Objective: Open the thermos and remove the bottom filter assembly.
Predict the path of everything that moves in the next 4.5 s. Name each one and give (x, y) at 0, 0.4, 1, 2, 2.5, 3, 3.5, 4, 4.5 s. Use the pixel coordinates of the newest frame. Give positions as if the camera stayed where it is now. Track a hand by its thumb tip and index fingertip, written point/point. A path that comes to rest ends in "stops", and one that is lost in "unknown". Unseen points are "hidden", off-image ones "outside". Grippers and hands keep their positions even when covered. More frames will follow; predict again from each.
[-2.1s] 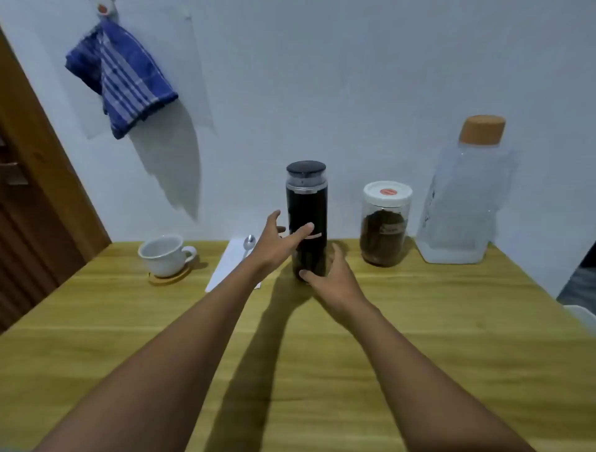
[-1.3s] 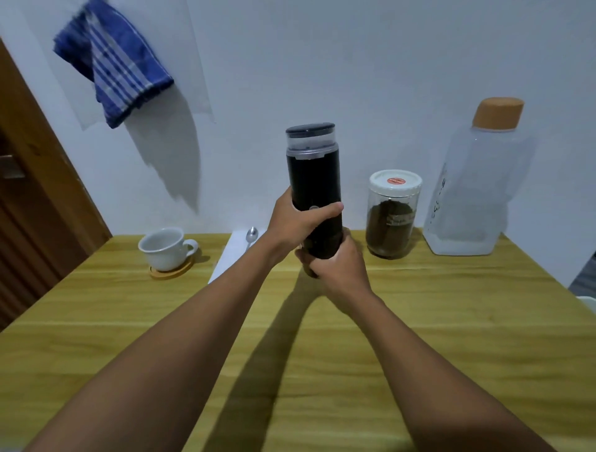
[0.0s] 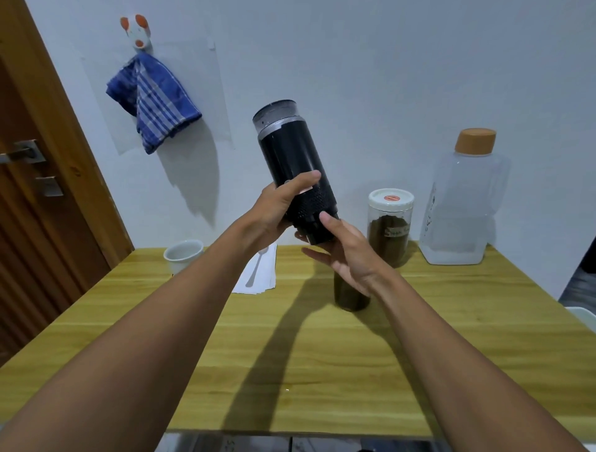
black thermos body with clear top: (292, 157) (287, 148) (277, 156) (278, 155) (272, 163) (276, 216) (295, 268) (292, 273) (281, 293)
black round filter housing: (317, 224) (312, 218) (309, 218) (310, 219) (318, 225) (340, 235) (336, 249) (326, 262) (295, 296)
small black filter basket with flip lid: hidden hidden hidden hidden hidden (338, 220) (335, 234) (326, 245) (295, 272)
left hand: (319, 177)/(319, 187) (318, 175)/(314, 182) (311, 174)/(308, 180) (313, 177)/(307, 181) (314, 170)/(304, 180) (303, 232)/(283, 218) (316, 286)/(289, 265) (306, 287)/(271, 262) (305, 277)/(279, 283)
right hand: (314, 218)/(307, 223) (297, 221)/(313, 220) (305, 215)/(306, 211) (290, 227)/(303, 215) (299, 238)/(333, 218) (322, 245)/(347, 215) (319, 261)/(341, 229) (312, 276)/(333, 239) (278, 310)/(300, 263)

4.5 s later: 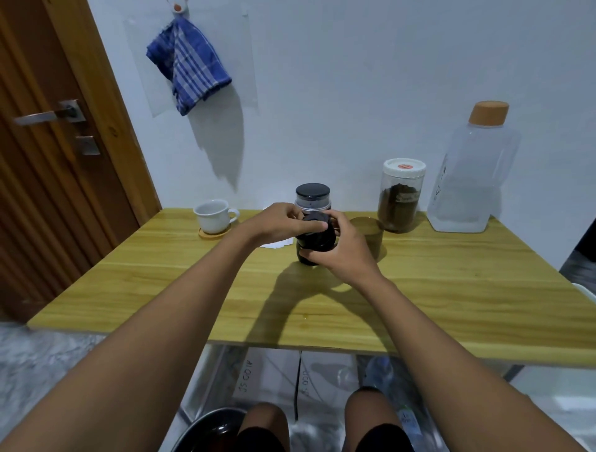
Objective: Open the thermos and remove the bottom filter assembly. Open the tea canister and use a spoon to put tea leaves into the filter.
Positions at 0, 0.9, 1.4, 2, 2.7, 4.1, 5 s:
black round filter housing: (318, 236) (312, 260) (314, 270) stops
small black filter basket with flip lid: (317, 221) (299, 213) (305, 220) (316, 224) (323, 225) (368, 270) (370, 270)
left hand: (326, 224)/(301, 231) (305, 222)/(301, 205) (312, 223)/(309, 210) (320, 232)/(325, 221) (323, 242)/(329, 222) (370, 285)/(364, 266) (411, 176)/(390, 161)
right hand: (301, 252)/(320, 215) (298, 274)/(319, 245) (345, 216)/(342, 205) (322, 214)/(318, 210) (328, 185)/(324, 195) (374, 248)/(377, 229) (410, 207)/(420, 193)

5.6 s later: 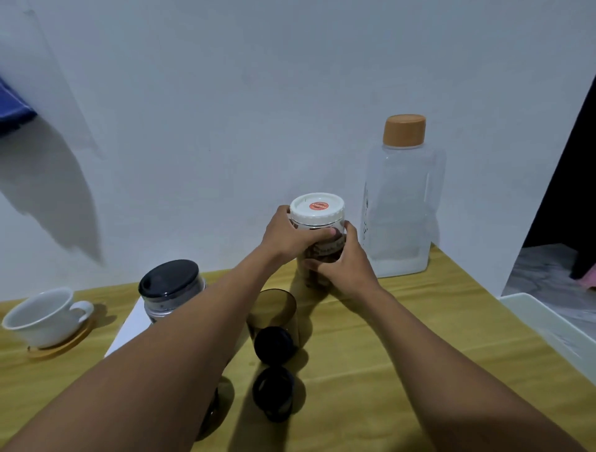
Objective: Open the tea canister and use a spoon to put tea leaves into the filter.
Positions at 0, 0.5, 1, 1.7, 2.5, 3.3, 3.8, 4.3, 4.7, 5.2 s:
clear tea canister: (320, 247) (338, 290) (363, 368) (362, 370) (365, 370) (364, 368) (365, 370) (366, 372) (365, 367) (366, 365)
white canister lid with red sticker: (318, 207) (336, 224) (361, 290) (354, 290) (359, 292) (357, 288) (358, 290) (358, 287) (357, 253) (451, 344)
left hand: (334, 232)/(304, 209) (364, 261)/(308, 221) (399, 342)/(328, 282) (387, 359)/(358, 292) (402, 355)/(352, 286) (399, 353)/(346, 288) (401, 354)/(345, 291) (398, 353)/(359, 299) (408, 356)/(343, 290) (392, 350)/(329, 282)
right hand: (304, 263)/(334, 221) (316, 312)/(361, 241) (341, 388)/(382, 302) (306, 310)/(365, 269) (313, 314)/(352, 252) (310, 310)/(361, 262) (322, 332)/(349, 267) (306, 315)/(348, 242) (328, 294)/(332, 205) (414, 371)/(453, 315)

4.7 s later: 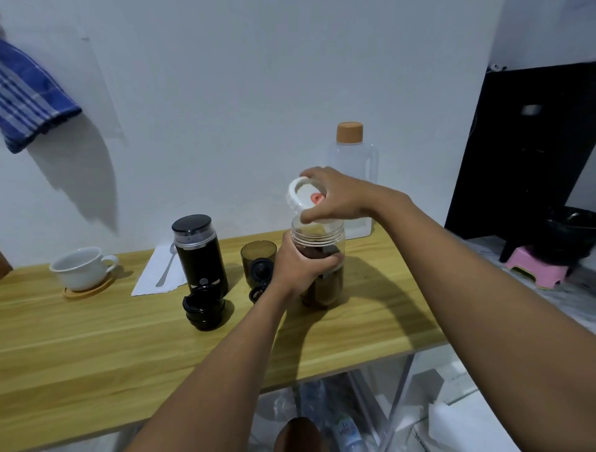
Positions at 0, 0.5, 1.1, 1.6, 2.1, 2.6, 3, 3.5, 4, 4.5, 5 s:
small black filter basket with flip lid: (257, 294) (257, 294) (257, 294) (257, 294) (259, 294) (256, 227) (261, 186) (261, 179) (261, 188) (259, 187) (252, 191)
white canister lid with red sticker: (314, 197) (373, 259) (365, 302) stops
left hand: (344, 258)/(308, 229) (335, 254)/(300, 226) (306, 251)/(270, 219) (288, 297)/(238, 270) (275, 295)/(257, 284) (273, 229)/(256, 219) (280, 200)/(265, 189) (282, 213)/(267, 199) (280, 224)/(266, 209) (278, 226)/(263, 207) (271, 230)/(256, 211)
right hand: (298, 217)/(300, 174) (350, 273)/(378, 248) (350, 249)/(365, 235) (290, 227)/(315, 203) (291, 227)/(316, 205) (288, 227)/(316, 206) (290, 234)/(313, 212) (299, 237)/(309, 211) (328, 193)/(324, 193) (309, 240)/(306, 249) (316, 243)/(319, 246)

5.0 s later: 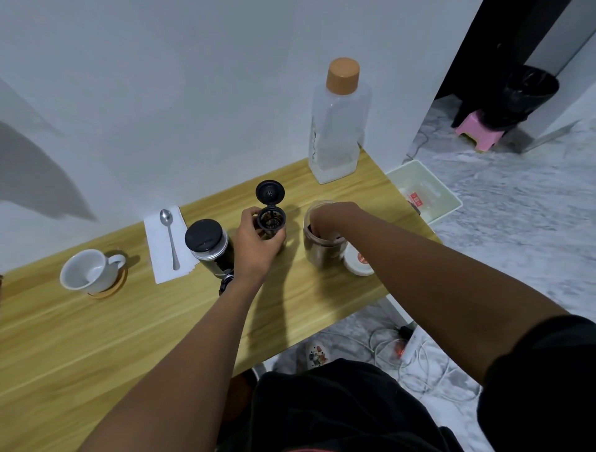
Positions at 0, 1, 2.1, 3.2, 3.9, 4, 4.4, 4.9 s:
small black filter basket with flip lid: (270, 220) (277, 215) (279, 204) (276, 210) (284, 211) (285, 211) (288, 214) (293, 215)
small black scoop: hidden hidden hidden hidden (323, 221) (325, 218) (327, 213) (332, 212)
left hand: (283, 230)/(264, 213) (293, 223)/(273, 206) (293, 215)/(275, 196) (292, 218)/(275, 202) (296, 222)/(280, 203) (296, 222)/(280, 202) (298, 222)/(282, 204) (303, 224)/(287, 205)
right hand: (323, 229)/(327, 233) (322, 230)/(326, 229) (330, 224)/(332, 216) (322, 221)/(325, 215) (336, 213)/(339, 216) (338, 211)/(339, 215) (344, 212)/(343, 213) (346, 212)/(344, 215)

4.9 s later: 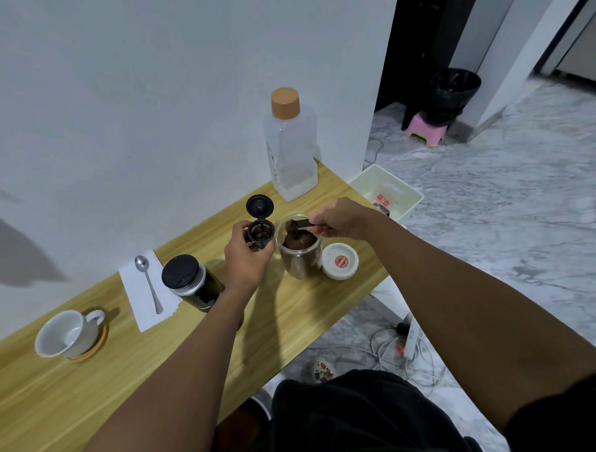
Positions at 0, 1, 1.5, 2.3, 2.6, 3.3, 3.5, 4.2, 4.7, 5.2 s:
small black scoop: (299, 225) (270, 221) (261, 227) (256, 229) (256, 229) (257, 229) (257, 224) (294, 241) stops
left hand: (274, 241)/(256, 226) (275, 243)/(259, 228) (271, 244)/(255, 229) (267, 242)/(249, 229) (265, 243)/(248, 230) (267, 242)/(249, 231) (266, 243)/(248, 230) stops
right hand: (311, 221)/(311, 225) (284, 213)/(285, 216) (273, 224)/(270, 225) (272, 222)/(271, 220) (272, 224)/(272, 222) (274, 225)/(275, 224) (278, 217)/(276, 216) (295, 229)/(295, 224) (292, 239)/(293, 233) (296, 228)/(299, 231)

